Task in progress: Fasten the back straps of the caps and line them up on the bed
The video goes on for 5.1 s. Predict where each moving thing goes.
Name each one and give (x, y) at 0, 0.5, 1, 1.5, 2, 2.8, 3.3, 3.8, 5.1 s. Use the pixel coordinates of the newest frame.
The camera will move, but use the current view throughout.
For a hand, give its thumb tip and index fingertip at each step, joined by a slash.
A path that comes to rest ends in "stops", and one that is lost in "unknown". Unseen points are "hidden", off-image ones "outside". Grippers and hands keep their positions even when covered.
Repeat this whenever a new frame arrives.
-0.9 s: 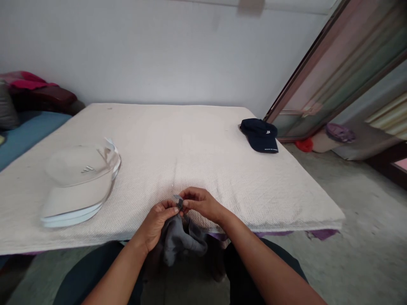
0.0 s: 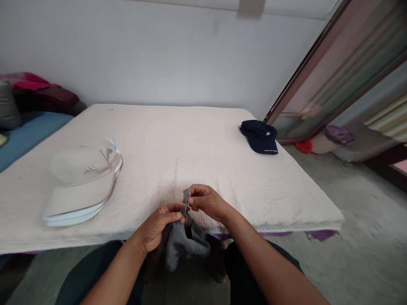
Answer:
gray baseball cap: (186, 241) (189, 240) (198, 241) (197, 242) (194, 242) stops
left hand: (183, 215)/(186, 209) (187, 213)/(188, 211) (198, 209)/(197, 208) (197, 213)/(197, 211) (195, 213)/(194, 211) (196, 215)/(194, 214) (195, 212)/(190, 211) (192, 211)/(189, 212) (192, 213)/(189, 215)
right hand: (188, 202)/(190, 199) (190, 204)/(188, 199) (203, 208)/(201, 205) (201, 208)/(203, 208) (198, 211)/(199, 210) (197, 212)/(198, 211) (195, 212)/(196, 211) (192, 211)/(195, 211) (195, 216)/(190, 209)

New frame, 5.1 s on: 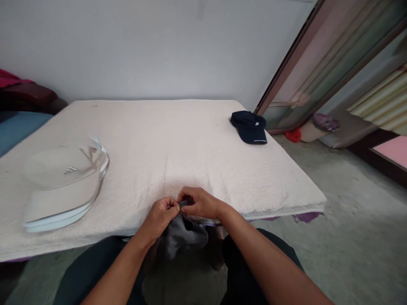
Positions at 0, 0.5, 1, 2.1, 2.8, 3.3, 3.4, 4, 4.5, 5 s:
gray baseball cap: (183, 233) (183, 233) (184, 235) (182, 232) (183, 232) (184, 232) (184, 232) (189, 233) (192, 213) (192, 217)
left hand: (181, 207)/(178, 210) (178, 208)/(176, 209) (182, 211)/(179, 213) (181, 204)/(177, 203) (181, 204)/(179, 203) (182, 205)/(180, 205) (182, 204)/(180, 205) (187, 195)/(182, 189) (189, 168)/(186, 165) (189, 174)/(186, 175)
right hand: (184, 210)/(179, 204) (182, 210)/(178, 203) (183, 215)/(183, 206) (180, 203)/(185, 201) (181, 203)/(185, 201) (181, 205)/(185, 201) (182, 205)/(185, 202) (195, 191)/(195, 188) (193, 167)/(195, 166) (192, 173)/(193, 173)

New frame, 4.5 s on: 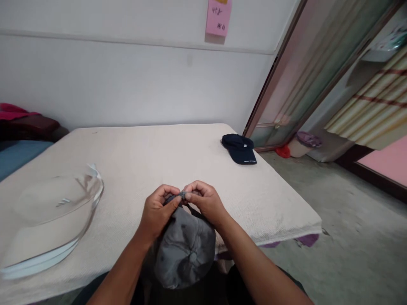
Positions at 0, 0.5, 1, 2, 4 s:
gray baseball cap: (185, 246) (186, 249) (185, 249) (187, 247) (166, 200)
left hand: (182, 196)/(180, 193) (183, 201)/(180, 201) (181, 202)/(181, 203) (174, 206)/(178, 204) (132, 181)/(142, 176)
right hand: (185, 196)/(188, 194) (186, 200)/(187, 199) (183, 203)/(184, 198) (188, 209)/(190, 201) (206, 201)/(200, 195)

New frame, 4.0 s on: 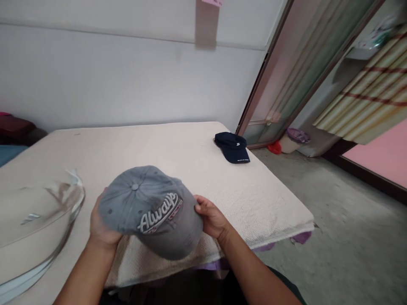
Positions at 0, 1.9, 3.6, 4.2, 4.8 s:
gray baseball cap: (151, 210) (207, 154) stops
beige baseball cap: (32, 227) (32, 227) (16, 220) (65, 210) (140, 225)
left hand: (112, 190)/(124, 183) (132, 203)/(130, 203) outside (34, 297)/(26, 291) outside
right hand: (196, 209)/(190, 201) (209, 199)/(207, 198) (204, 203)/(202, 202) (206, 204)/(201, 201) (199, 244)/(178, 256)

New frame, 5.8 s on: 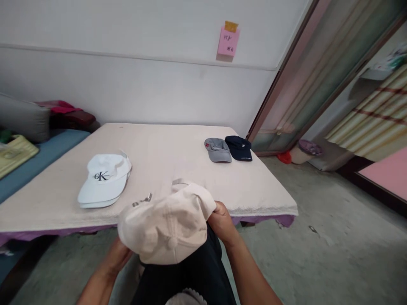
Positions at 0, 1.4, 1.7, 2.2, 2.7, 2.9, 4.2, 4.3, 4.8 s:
beige baseball cap: (169, 225) (180, 237) (186, 250) (197, 255) (195, 257) (188, 258) outside outside outside
left hand: (146, 230)/(144, 217) (154, 214)/(156, 211) (171, 221)/(172, 222) (190, 227)/(193, 226) (190, 225)/(191, 225) (176, 220)/(178, 218) (171, 240)/(172, 230) (173, 240)/(173, 230) (176, 244)/(181, 236)
right hand: (199, 211)/(198, 214) (220, 227)/(212, 218) (211, 223)/(207, 228) (207, 222)/(206, 223) (207, 215)/(206, 222) (222, 208)/(219, 212) (200, 238)/(202, 247) (200, 239)/(201, 246) (200, 241)/(206, 249)

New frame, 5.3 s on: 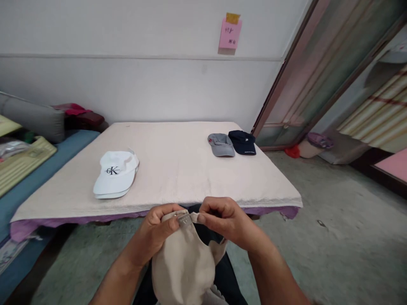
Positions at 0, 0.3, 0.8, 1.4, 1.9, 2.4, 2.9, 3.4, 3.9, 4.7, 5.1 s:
beige baseball cap: (184, 263) (185, 262) (185, 260) (185, 258) (184, 256) (183, 253) (184, 251) (185, 251) (186, 249) stops
left hand: (183, 218)/(186, 217) (184, 218)/(187, 219) (183, 214)/(187, 217) (185, 214)/(185, 218) (185, 211)/(184, 214) (186, 209)/(184, 215) (187, 208)/(192, 203) (187, 207)/(192, 201) (187, 204)/(187, 209) (186, 200)/(182, 203) (184, 201)/(176, 203)
right hand: (197, 216)/(206, 226) (196, 213)/(203, 222) (197, 209)/(204, 219) (194, 206)/(201, 213) (194, 207)/(201, 213) (191, 204)/(194, 207) (190, 205)/(186, 200) (191, 204)/(185, 200) (196, 190)/(193, 195) stops

